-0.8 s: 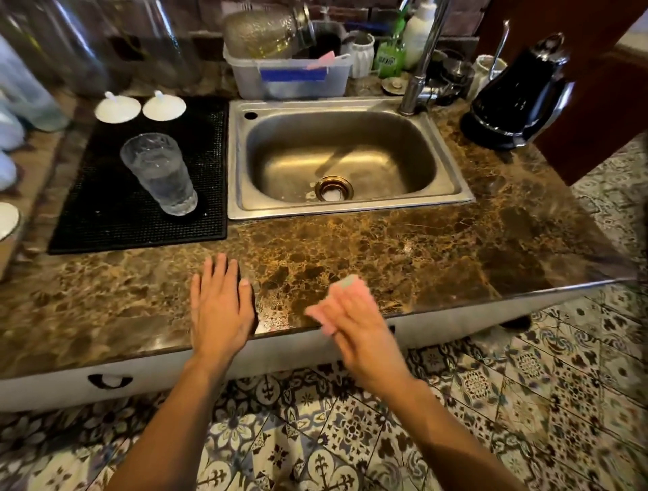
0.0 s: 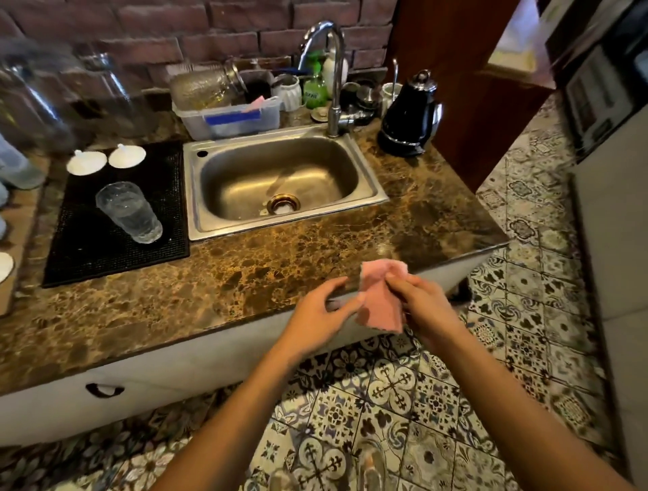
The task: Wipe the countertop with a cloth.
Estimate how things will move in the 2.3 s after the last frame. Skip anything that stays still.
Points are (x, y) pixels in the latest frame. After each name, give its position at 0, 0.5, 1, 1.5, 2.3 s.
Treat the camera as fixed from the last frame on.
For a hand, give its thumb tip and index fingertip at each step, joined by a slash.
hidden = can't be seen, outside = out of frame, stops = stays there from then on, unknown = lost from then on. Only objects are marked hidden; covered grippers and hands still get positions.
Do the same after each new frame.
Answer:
pink cleaning cloth: (382, 295) (539, 266) (609, 212) (510, 146) (445, 200)
left hand: (364, 296)/(352, 277) (527, 250)/(549, 231) (618, 186)/(627, 175) (492, 119)/(492, 113) (430, 211)/(430, 211)
right hand: (389, 278)/(377, 285) (533, 274)/(526, 242) (597, 240)/(595, 210) (537, 143)/(527, 144) (475, 205)/(463, 207)

